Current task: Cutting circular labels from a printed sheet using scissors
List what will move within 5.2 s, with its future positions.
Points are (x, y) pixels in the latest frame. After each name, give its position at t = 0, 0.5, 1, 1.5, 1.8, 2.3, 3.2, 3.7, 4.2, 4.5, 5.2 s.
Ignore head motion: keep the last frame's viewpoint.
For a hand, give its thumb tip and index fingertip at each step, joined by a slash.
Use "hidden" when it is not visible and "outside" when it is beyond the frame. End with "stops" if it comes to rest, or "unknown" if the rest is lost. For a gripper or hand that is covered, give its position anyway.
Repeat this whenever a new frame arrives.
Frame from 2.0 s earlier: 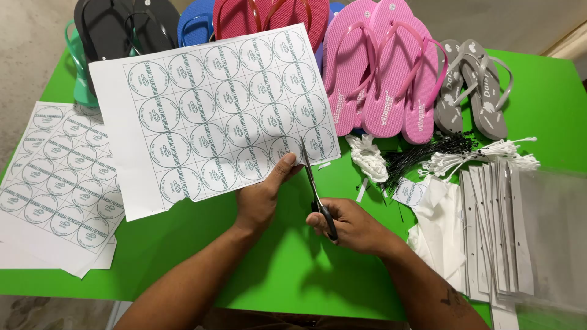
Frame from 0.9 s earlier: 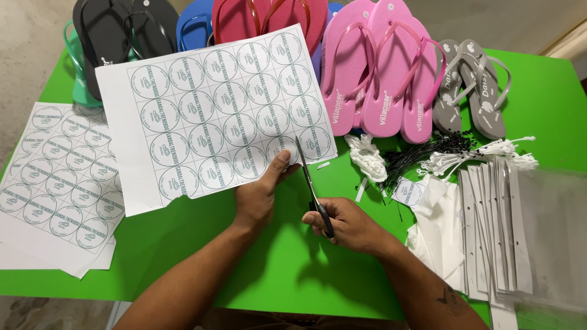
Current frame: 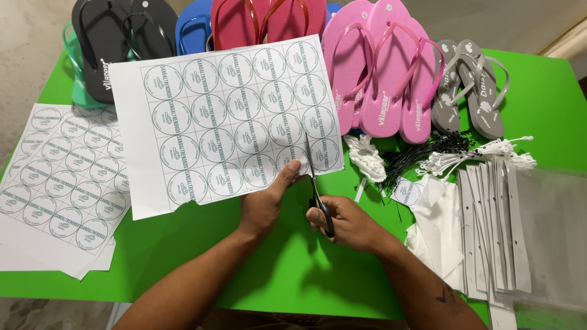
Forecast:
printed sheet of round labels: (227, 126) (228, 126) (229, 127) (229, 127) (229, 127) (233, 125) (240, 131) (245, 133) stops
left hand: (300, 163)/(283, 146) (304, 160)/(291, 146) (302, 161)/(290, 147) (304, 161)/(292, 148) (304, 161)/(292, 148) (302, 160)/(289, 148) (302, 170)/(285, 150) (307, 172)/(290, 153) (307, 171)/(295, 157) stops

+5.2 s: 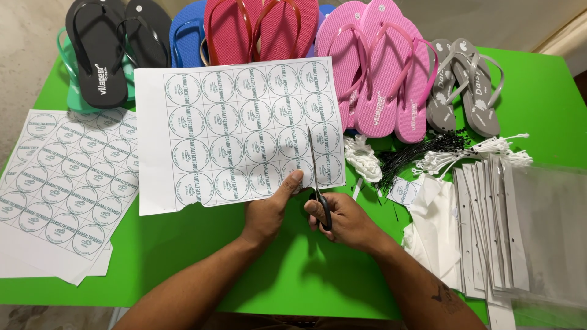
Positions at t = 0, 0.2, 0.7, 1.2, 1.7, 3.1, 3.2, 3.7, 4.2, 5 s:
printed sheet of round labels: (239, 135) (240, 135) (240, 135) (241, 135) (247, 137) (246, 137) (246, 137) (245, 138) (254, 141) (255, 142)
black-handled scissors: (316, 185) (317, 185) (316, 184) (317, 184) (322, 181) (322, 181) (322, 181) (322, 181) (328, 177) (328, 178)
left hand: (301, 172)/(290, 159) (300, 173)/(291, 161) (301, 173)/(292, 160) (297, 170)/(285, 156) (308, 179)/(288, 160) (306, 177)/(292, 159) (306, 177)/(291, 159) (307, 176)/(293, 160) (311, 188)/(301, 170) (312, 185)/(299, 169)
right hand: (307, 199)/(313, 222) (307, 199)/(313, 221) (306, 199)/(313, 223) (308, 198)/(313, 221) (313, 193)/(317, 217) (312, 193)/(317, 216) (312, 193)/(316, 217) (313, 192)/(316, 216) (317, 187)/(320, 213) (318, 186)/(322, 210)

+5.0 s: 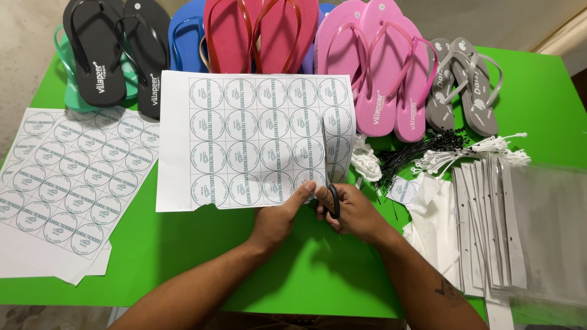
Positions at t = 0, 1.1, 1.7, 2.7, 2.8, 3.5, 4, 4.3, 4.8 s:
printed sheet of round labels: (255, 141) (255, 140) (274, 135) (268, 141) (266, 141) (257, 154) (250, 160) stops
black-handled scissors: (327, 177) (327, 176) (330, 173) (323, 179) (322, 180) (318, 184) stops
left hand: (312, 184)/(299, 168) (310, 179)/(302, 172) (317, 193)/(306, 241) (267, 70)/(259, 78) (268, 73)/(258, 80) (274, 113)/(274, 115) (268, 119)/(268, 117) (264, 125)/(265, 121) (272, 126)/(272, 121)
right hand: (318, 185)/(322, 209) (318, 186)/(320, 209) (319, 180)/(323, 205) (310, 197)/(320, 211) (311, 196)/(320, 211) (307, 204)/(318, 217) (308, 210)/(317, 220) (309, 210)/(319, 220) (311, 214)/(325, 221)

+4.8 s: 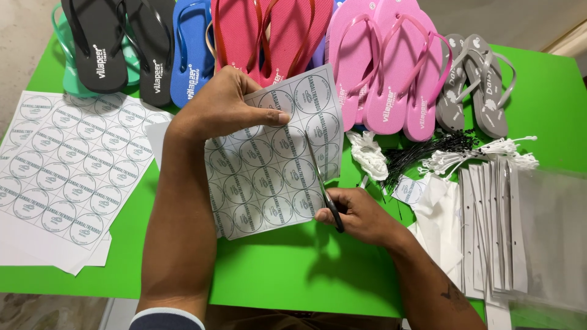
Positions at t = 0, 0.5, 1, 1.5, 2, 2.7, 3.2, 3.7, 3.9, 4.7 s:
printed sheet of round labels: (257, 159) (258, 159) (258, 159) (266, 166) (265, 166) (265, 165) (265, 166) (268, 171) stops
left hand: (280, 121)/(281, 117) (280, 121)/(279, 116) (280, 124)/(279, 117) (291, 133)/(290, 126) (293, 133)/(292, 125) (287, 132)/(287, 124) (290, 131)/(290, 125) (295, 134)/(298, 131) stops

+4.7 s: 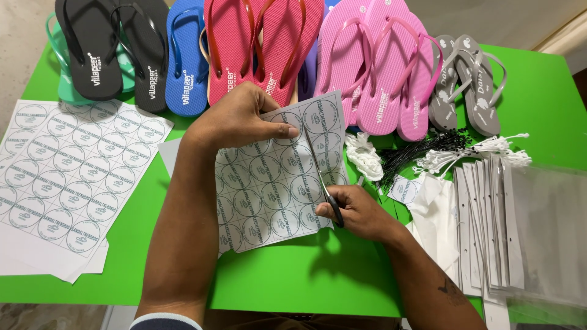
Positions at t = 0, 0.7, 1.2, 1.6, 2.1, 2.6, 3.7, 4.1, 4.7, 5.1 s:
left hand: (290, 137)/(294, 131) (289, 137)/(293, 133) (289, 134)/(293, 136) (290, 134)/(294, 135) (288, 134)/(292, 134) (288, 132)/(292, 133) (295, 136)/(296, 139) (294, 138)/(295, 139) (294, 134)/(296, 136) (301, 139)/(301, 143)

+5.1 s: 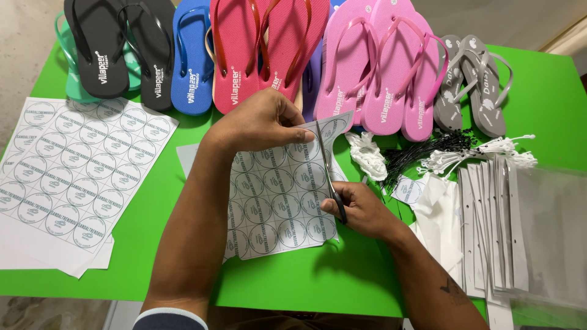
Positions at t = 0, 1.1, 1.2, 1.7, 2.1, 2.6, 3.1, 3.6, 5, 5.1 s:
printed sheet of round labels: (266, 186) (265, 186) (266, 186) (266, 187) (266, 187) (265, 185) (271, 197) (222, 214) (212, 224) (212, 224)
black-handled scissors: (329, 179) (328, 178) (329, 178) (328, 178) (328, 178) (370, 155) (383, 153) (382, 152) (402, 151) (405, 155)
paper strip of round labels: hidden hidden hidden hidden hidden (342, 190) (342, 190) (336, 183) (326, 139) (326, 136)
left hand: (305, 138)/(306, 142) (305, 139)/(306, 139) (304, 139)/(306, 140) (306, 142)/(306, 143) (305, 142)/(306, 143) (297, 148)/(296, 144) (294, 147)/(291, 147) (261, 169)/(259, 167) (290, 129)/(277, 119) (286, 124)/(272, 116)
right hand: (319, 200)/(335, 211) (319, 199)/(335, 211) (319, 198)/(335, 210) (318, 199)/(334, 211) (320, 197)/(334, 210) (351, 170)/(347, 184) (353, 157)/(349, 166) (354, 158)/(351, 166) (360, 155)/(374, 149) (358, 156)/(380, 151)

